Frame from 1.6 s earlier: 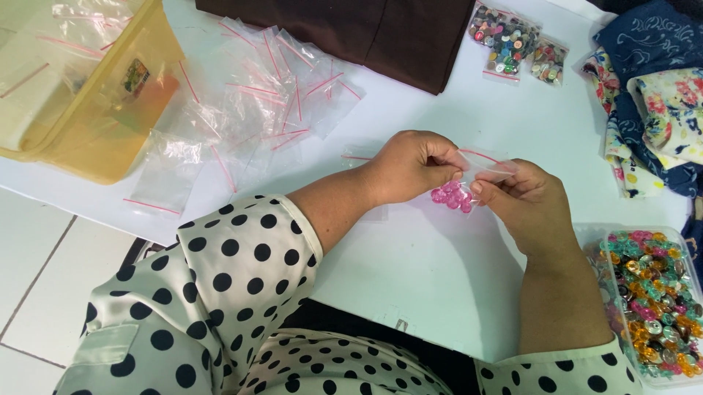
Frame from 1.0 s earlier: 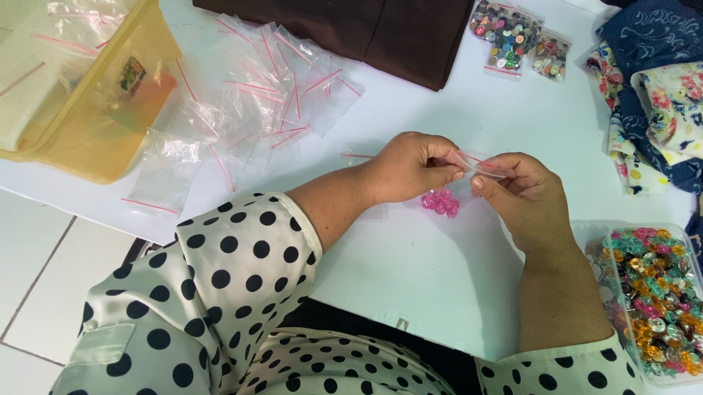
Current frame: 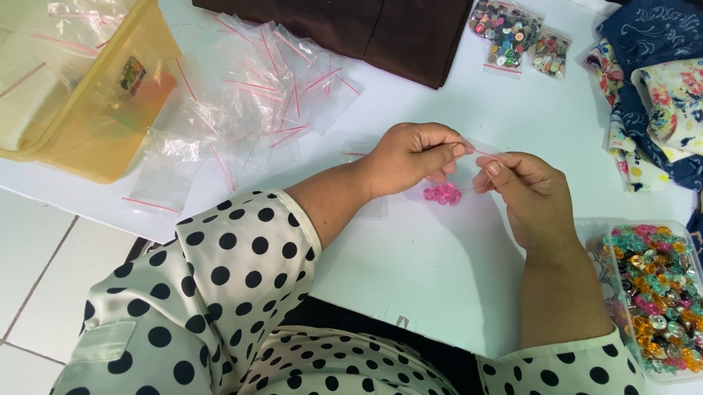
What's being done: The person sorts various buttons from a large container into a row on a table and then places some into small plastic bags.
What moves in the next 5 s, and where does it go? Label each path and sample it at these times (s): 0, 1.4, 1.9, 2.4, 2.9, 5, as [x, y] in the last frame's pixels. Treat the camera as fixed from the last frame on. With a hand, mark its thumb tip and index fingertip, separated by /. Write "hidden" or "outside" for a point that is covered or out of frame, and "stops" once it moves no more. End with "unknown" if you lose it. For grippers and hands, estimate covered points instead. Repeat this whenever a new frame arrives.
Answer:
small zip bag of pink buttons: [453, 179] [429, 290] [428, 298] [427, 291] [425, 295] [316, 342]
left hand: [461, 149]/[468, 153] [379, 359]/[406, 317] [371, 351]/[410, 320] [379, 339]/[407, 314] [374, 333]/[410, 317] [210, 368]/[233, 348]
right hand: [489, 166]/[481, 163] [406, 378]/[413, 312] [427, 376]/[437, 316] [387, 382]/[413, 309] [402, 372]/[433, 308] [408, 334]/[397, 298]

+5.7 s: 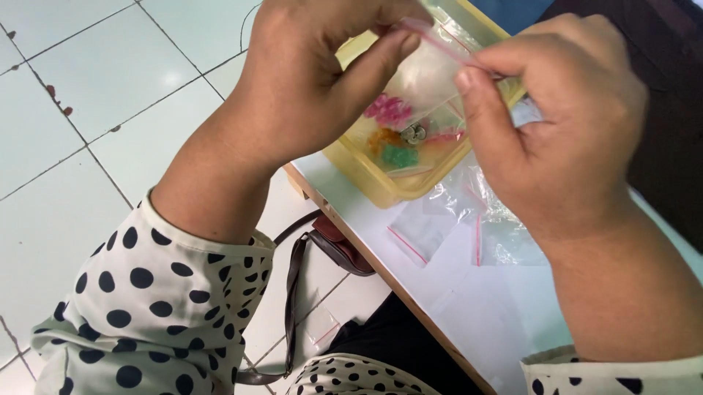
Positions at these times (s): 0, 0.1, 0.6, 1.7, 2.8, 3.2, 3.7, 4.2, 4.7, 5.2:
small zip bag of pink buttons: [409, 79] [385, 95] [363, 116] [363, 116] [363, 116] [363, 116] [363, 116] [363, 116] [363, 116] hidden
empty clear zip bag: [610, 325] [610, 325] [610, 325] outside [674, 378] outside outside outside [549, 344] [499, 238]
left hand: [409, 32]/[423, 29] [385, 43]/[398, 41] [436, 304]/[459, 303] outside/[625, 374] outside outside outside outside [555, 341]/[577, 327] [563, 359]/[585, 331]
right hand: [471, 65]/[473, 75] [438, 77]/[445, 87] [489, 277]/[483, 260] outside outside outside outside outside outside/[577, 372] [523, 336]/[541, 305]

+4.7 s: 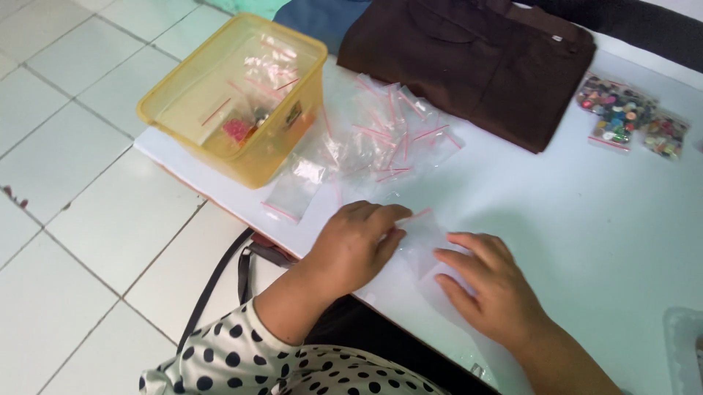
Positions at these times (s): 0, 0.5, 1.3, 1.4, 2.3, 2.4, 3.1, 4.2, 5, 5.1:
empty clear zip bag: [424, 244] [366, 175] stops
clear tub of mixed buttons: [690, 351] [690, 351] outside outside [702, 361] outside stops
left hand: [401, 231]/[407, 213] [406, 241]/[408, 212] outside outside outside outside [672, 366]/[664, 365] [674, 363]/[685, 370] [513, 227]/[528, 234] [511, 230]/[523, 237]
right hand: [441, 277]/[438, 254] [397, 243]/[406, 215] outside outside outside outside outside/[691, 314] outside [524, 266]/[514, 254] [527, 265]/[516, 252]

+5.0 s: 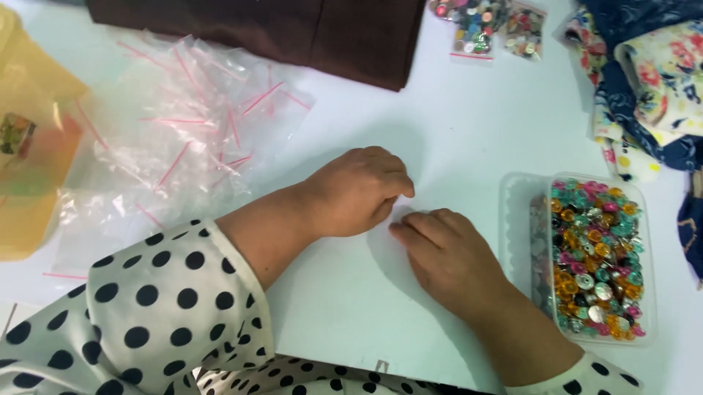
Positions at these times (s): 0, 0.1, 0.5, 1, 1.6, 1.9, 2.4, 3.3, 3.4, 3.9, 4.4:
teal button: hidden hidden hidden [396, 224] hidden hidden hidden hidden hidden hidden [397, 242]
left hand: [392, 193]/[408, 197] [391, 197]/[404, 201] [385, 222]/[403, 223] [398, 240]/[400, 224] [541, 196]/[543, 200] [550, 184]/[554, 187] [566, 187]/[571, 182] [380, 221]/[378, 241] [383, 222]/[380, 241] [432, 254]/[438, 239] [547, 190]/[545, 195]
right hand: [407, 240]/[395, 230] [410, 238]/[397, 227] [422, 236]/[413, 223] [418, 250]/[418, 233] [602, 203]/[604, 182] [578, 209]/[587, 204] [599, 204]/[597, 201] [422, 250]/[423, 237] [420, 251]/[426, 240] [512, 253]/[518, 237] [596, 205]/[582, 191]

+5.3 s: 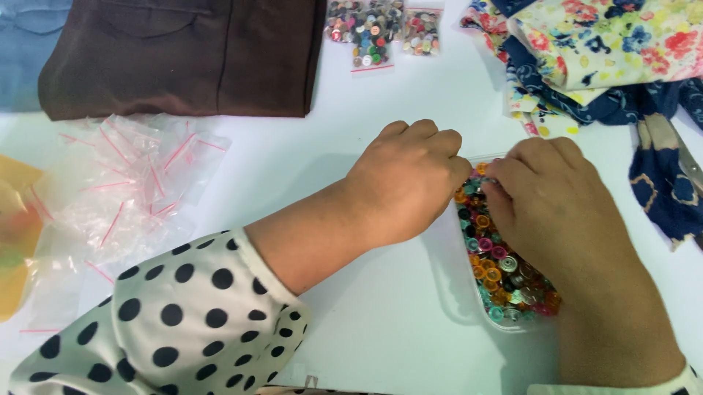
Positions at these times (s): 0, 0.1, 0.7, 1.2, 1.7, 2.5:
left hand: [424, 178]/[431, 191] [374, 191]/[368, 205] [324, 227]/[323, 221] [301, 222]/[317, 233] [313, 217]/[327, 219] [461, 175]/[457, 188]
right hand: [489, 187]/[491, 176] [461, 211]/[466, 202] [342, 242]/[341, 231] [347, 240]/[344, 227] [380, 232]/[373, 214] [492, 181]/[487, 174]

